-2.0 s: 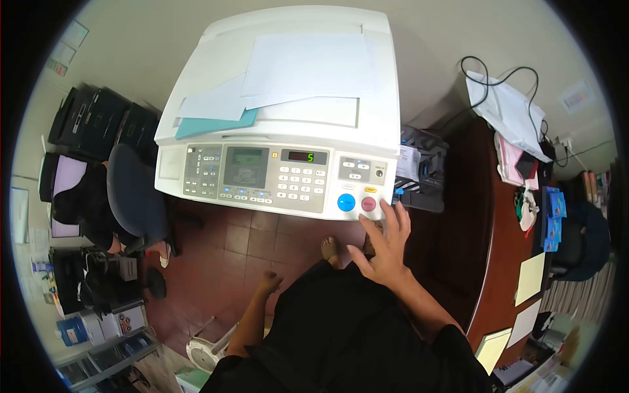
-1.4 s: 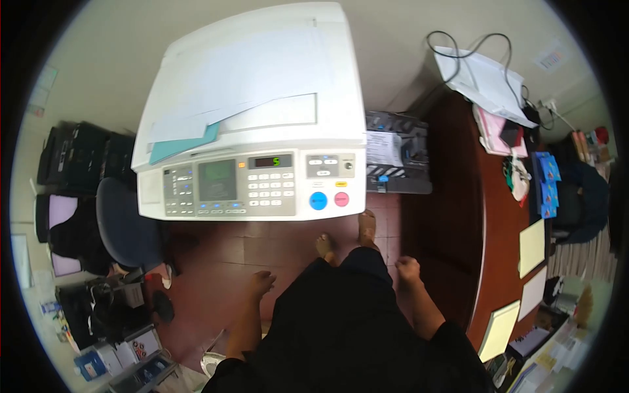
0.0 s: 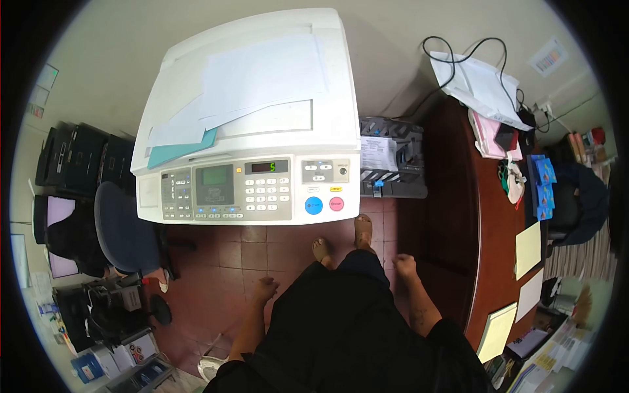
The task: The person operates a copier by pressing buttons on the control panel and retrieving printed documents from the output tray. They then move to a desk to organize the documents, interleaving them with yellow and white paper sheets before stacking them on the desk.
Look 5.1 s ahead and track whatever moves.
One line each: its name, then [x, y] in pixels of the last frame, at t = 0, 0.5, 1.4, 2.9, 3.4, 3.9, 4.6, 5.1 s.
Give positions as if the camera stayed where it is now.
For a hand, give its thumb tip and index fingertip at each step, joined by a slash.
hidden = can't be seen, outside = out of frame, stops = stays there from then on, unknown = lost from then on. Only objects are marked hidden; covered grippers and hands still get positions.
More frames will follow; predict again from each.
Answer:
single printed form sheet: hidden hidden hidden hidden hidden [385, 153] [385, 153] [372, 146]
left hand: [276, 281]/[269, 277] [255, 253]/[230, 238] [303, 252]/[288, 225] stops
right hand: [393, 258]/[395, 257] [358, 167]/[365, 139] [358, 166]/[359, 141] stops

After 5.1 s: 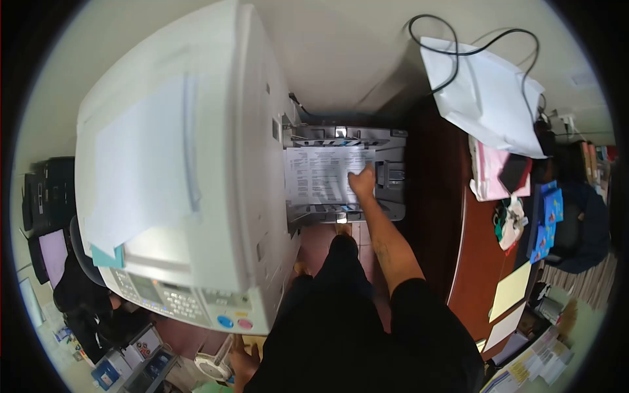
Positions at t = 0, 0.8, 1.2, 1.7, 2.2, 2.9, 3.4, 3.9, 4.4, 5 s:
single printed form sheet: [329, 175] [343, 165] [329, 91] [120, 206] [117, 237] [108, 231] [109, 226] [103, 236] [105, 230] [47, 236]
blank white paper sheet: hidden hidden hidden hidden hidden hidden [198, 185] [185, 208] [187, 207] [148, 187]
left hand: [253, 344]/[238, 328] [285, 354]/[284, 337] [190, 349]/[157, 323] [178, 267]/[141, 233] [189, 269]/[159, 209] [153, 228]/[164, 207] [149, 223]/[159, 210] [154, 233]/[157, 228] [155, 237]/[159, 223] unknown
right hand: [352, 174]/[367, 160] [375, 184]/[367, 172] outside [163, 104]/[168, 90] [175, 235]/[175, 199] [160, 253]/[163, 205] [184, 233]/[184, 192] [158, 261]/[177, 228] [177, 249]/[173, 218] [252, 349]/[225, 334]

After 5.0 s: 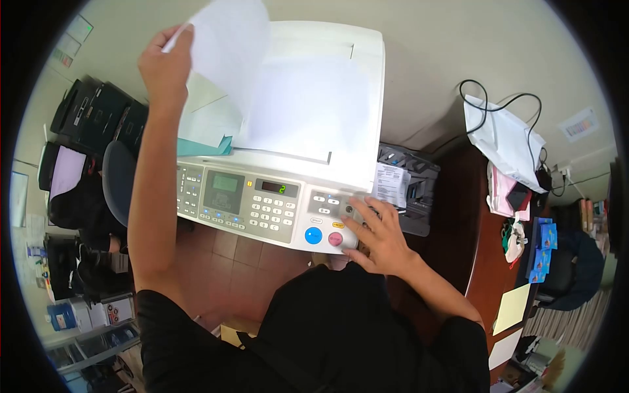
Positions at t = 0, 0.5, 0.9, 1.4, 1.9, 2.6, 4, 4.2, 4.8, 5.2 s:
single printed form sheet: [226, 54] [154, 39] [135, 62] [196, 30] [377, 135] [468, 214] [489, 288] stops
right hand: [350, 250]/[346, 216] [336, 265]/[334, 231] [323, 275]/[316, 244] [400, 216]/[383, 167] [426, 193]/[423, 169] [483, 259]/[486, 250] [421, 269]/[423, 263] [408, 288]/[409, 286] [411, 252]/[412, 249] [410, 275]/[411, 274]

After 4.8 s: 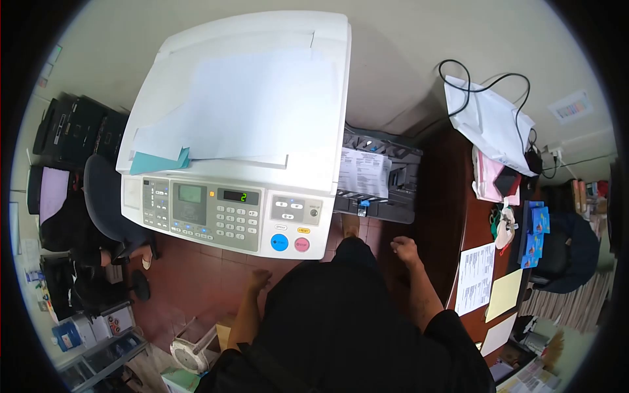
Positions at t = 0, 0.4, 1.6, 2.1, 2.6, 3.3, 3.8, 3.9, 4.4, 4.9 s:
stack of printed forms: [363, 173] [363, 173] [363, 173] [351, 180] [355, 173] [356, 172] [388, 166] [410, 171] [490, 290] [475, 286]
left hand: [271, 271]/[270, 273] [274, 267]/[272, 267] [277, 275]/[275, 275] [294, 316]/[292, 317] [297, 305]/[294, 307] [308, 299]/[308, 302] [330, 268]/[323, 263] [341, 266]/[338, 261] [448, 214]/[450, 219] [473, 257]/[474, 254]
right hand: [394, 244]/[395, 241] [395, 266]/[395, 265] [382, 186]/[385, 181] [376, 163]/[384, 162] [376, 168]/[380, 163] [379, 172]/[373, 168] [409, 157]/[402, 154] [435, 164]/[426, 159] [502, 317]/[499, 303] [486, 309]/[487, 300]

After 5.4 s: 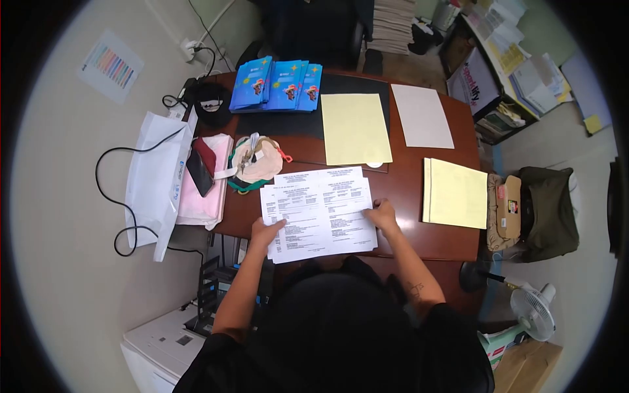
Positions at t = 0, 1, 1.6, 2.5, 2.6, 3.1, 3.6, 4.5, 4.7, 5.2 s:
stack of printed forms: [319, 214] [318, 218] [329, 207] [332, 214] [332, 222] [344, 192] [345, 206] [344, 189] [345, 202] [345, 210]
left hand: [283, 222]/[277, 219] [297, 226]/[301, 219] [290, 211]/[284, 182] [296, 219]/[302, 216] [306, 225]/[309, 227] [287, 211]/[293, 204] [309, 211]/[303, 177] [312, 192]/[307, 177] [307, 197]/[303, 179] [313, 202]/[307, 187]
right hand: [365, 212]/[375, 205] [333, 219]/[334, 213] [372, 218]/[379, 197] [368, 221]/[365, 219] [362, 225]/[363, 223] [390, 223]/[386, 214] [383, 218]/[392, 191] [378, 200]/[383, 193] [380, 210]/[394, 191] [378, 211]/[387, 201]

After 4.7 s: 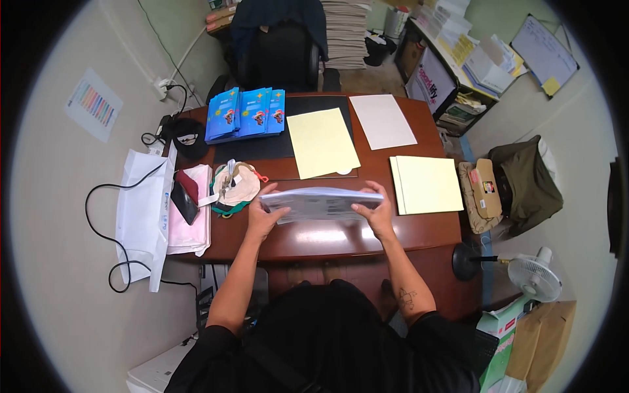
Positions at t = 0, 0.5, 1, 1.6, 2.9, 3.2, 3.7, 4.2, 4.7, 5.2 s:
stack of printed forms: [320, 202] [322, 209] [321, 209] [323, 231] [327, 202] [324, 204] stops
left hand: [286, 205]/[280, 190] [292, 209]/[285, 196] [295, 217]/[288, 203] [300, 224]/[307, 225] [295, 210]/[290, 198] [293, 213]/[288, 198] [291, 206]/[287, 194] [287, 210]/[285, 196] [291, 204]/[287, 194] [287, 204]/[288, 196]
right hand: [354, 205]/[363, 187] [352, 207]/[358, 196] [348, 213]/[352, 202] [341, 218]/[334, 218] [357, 206]/[362, 200] [354, 209]/[359, 200] [352, 208]/[358, 197] [345, 211]/[351, 205] [352, 201]/[362, 194] [355, 200]/[356, 195]

